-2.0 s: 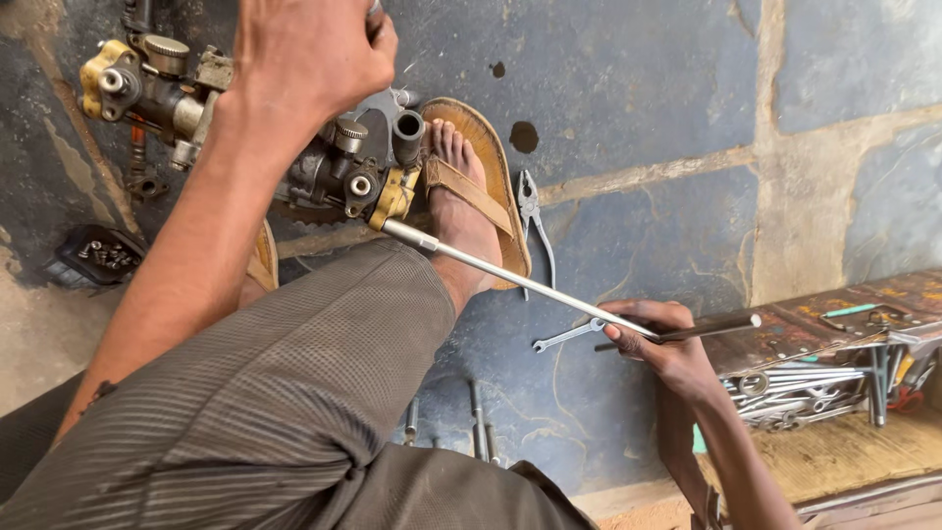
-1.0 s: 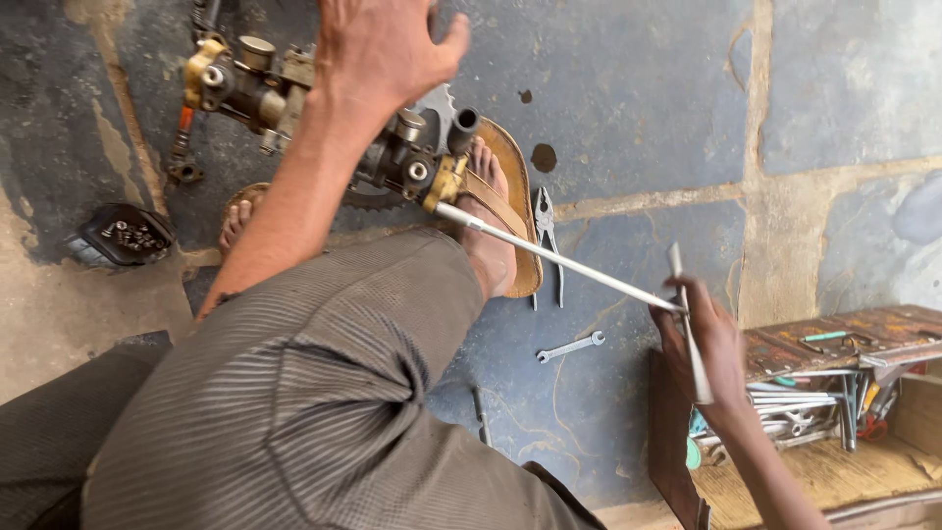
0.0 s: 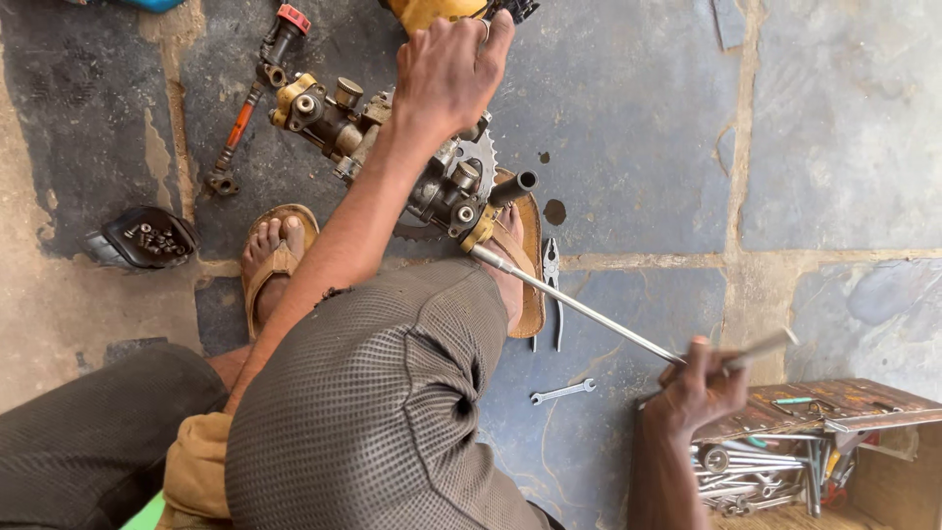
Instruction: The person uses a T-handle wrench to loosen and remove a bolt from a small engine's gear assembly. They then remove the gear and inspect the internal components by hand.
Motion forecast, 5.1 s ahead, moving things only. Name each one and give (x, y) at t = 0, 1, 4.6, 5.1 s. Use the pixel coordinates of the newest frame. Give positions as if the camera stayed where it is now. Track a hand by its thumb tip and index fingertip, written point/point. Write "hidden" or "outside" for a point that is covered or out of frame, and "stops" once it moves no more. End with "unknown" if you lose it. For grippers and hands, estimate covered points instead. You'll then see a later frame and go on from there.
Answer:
steel T-handle socket wrench: (596, 317) (573, 293) (631, 221) (645, 211)
metal gear and pump assembly with brass ends: (390, 155) (366, 134) (378, 129) (375, 128)
left hand: (501, 13)/(467, 71) outside (449, 42)/(433, 54) (450, 31)/(432, 44)
right hand: (695, 339)/(697, 355) (644, 342)/(654, 322) (721, 226)/(719, 240) (775, 257)/(735, 213)

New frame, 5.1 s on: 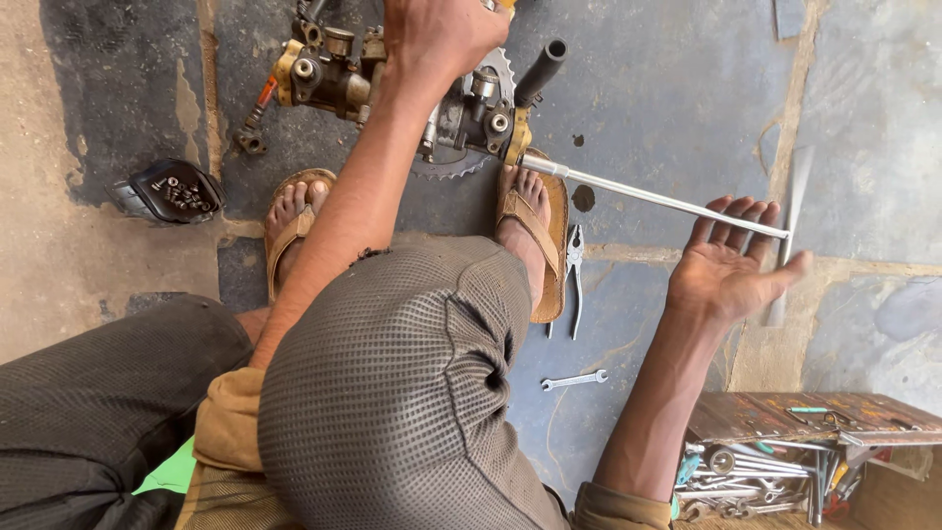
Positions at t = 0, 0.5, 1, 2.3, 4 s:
steel T-handle socket wrench: (677, 203) (661, 216) (675, 209) (661, 220) (680, 211)
left hand: outside/(472, 10) outside/(478, 16) outside/(478, 26) (502, 2)/(482, 24) (493, 15)/(481, 39)
right hand: (811, 260)/(773, 211) (741, 237)/(742, 229) (802, 244)/(772, 217) (753, 230)/(760, 232) (800, 249)/(806, 222)

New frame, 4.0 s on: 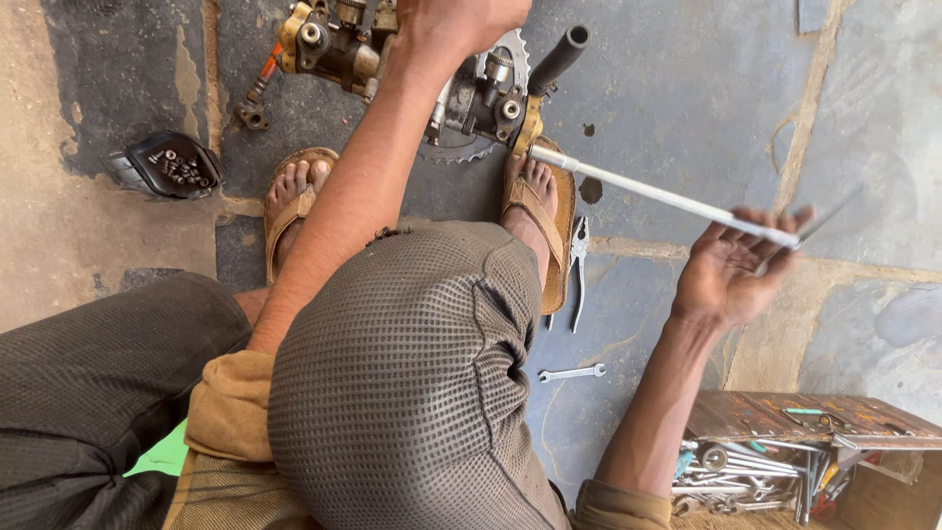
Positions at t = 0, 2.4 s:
steel T-handle socket wrench: (684, 203) (712, 170)
right hand: (804, 246)/(812, 219) (857, 198)/(836, 186)

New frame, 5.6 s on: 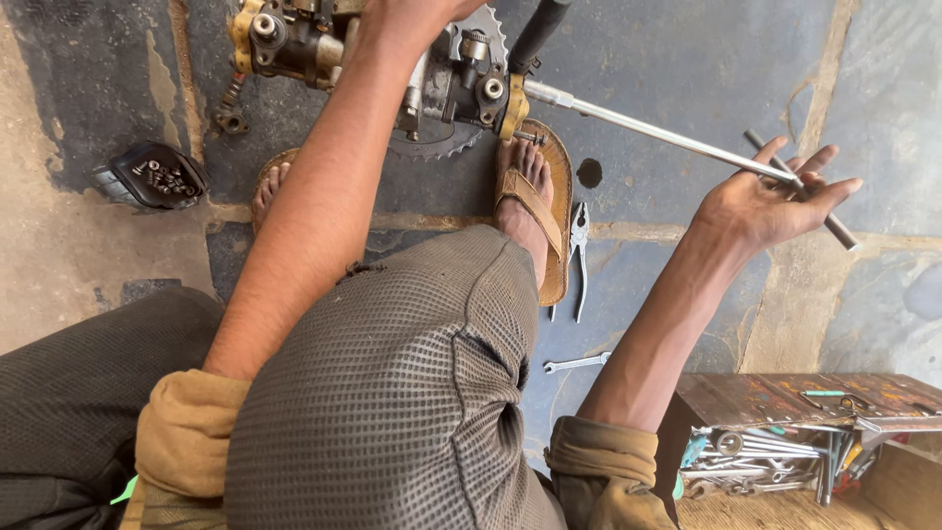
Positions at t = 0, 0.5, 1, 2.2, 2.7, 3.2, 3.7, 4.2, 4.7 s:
steel T-handle socket wrench: (689, 144) (698, 147) (690, 145) (714, 152) (714, 146) (713, 147) (695, 169) (716, 155) (697, 164)
metal gear and pump assembly with brass ends: hidden hidden (388, 56) (360, 70) (361, 66) (360, 64) (355, 67) (347, 68) (335, 71)
right hand: (858, 191)/(824, 181) (862, 181)/(871, 181) (813, 161)/(815, 174) (900, 175)/(895, 150) (843, 163)/(857, 148) (844, 199)/(823, 157) (769, 198)/(775, 181) (841, 201)/(824, 180) (787, 186)/(789, 179)

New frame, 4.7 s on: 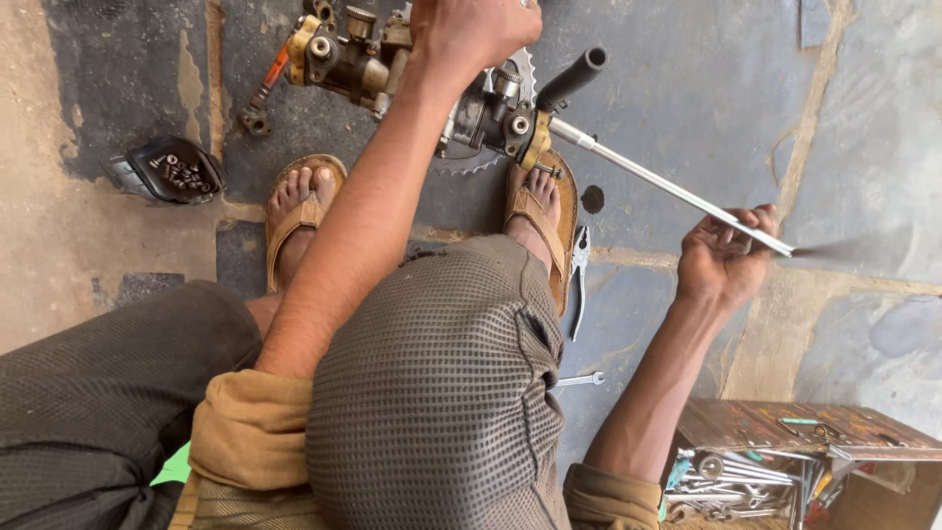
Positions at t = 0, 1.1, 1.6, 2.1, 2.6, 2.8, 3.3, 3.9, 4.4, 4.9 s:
steel T-handle socket wrench: (689, 199) (703, 177) (689, 188) (699, 185) (700, 189) (711, 195) (677, 194) (684, 190) (682, 181) (668, 189)
right hand: (770, 224)/(772, 218) (829, 255)/(815, 196) (787, 231)/(768, 208) (820, 223)/(787, 201) (814, 226)/(777, 201) (833, 240)/(770, 200) (772, 216)/(772, 208) (806, 221)/(772, 204) (812, 217)/(780, 197) (759, 202)/(755, 206)

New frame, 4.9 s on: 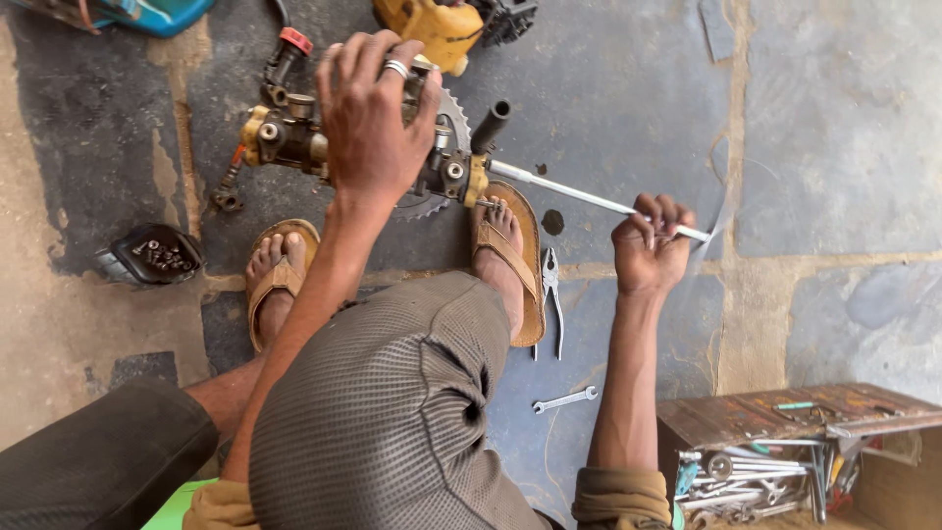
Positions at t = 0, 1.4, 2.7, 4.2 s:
steel T-handle socket wrench: (615, 206) (633, 302) (614, 302) (614, 302)
metal gear and pump assembly with brass ends: (365, 147) (371, 139) (379, 142) (408, 134)
thin screwdriver: hidden hidden (584, 168) (886, 96)
left hand: (434, 73)/(410, 50) (438, 67)/(416, 42) (447, 66)/(426, 41) (487, 49)/(467, 37)
right hand: (701, 206)/(695, 210) (665, 336)/(657, 317) (587, 176)/(589, 173) (464, 294)/(456, 277)

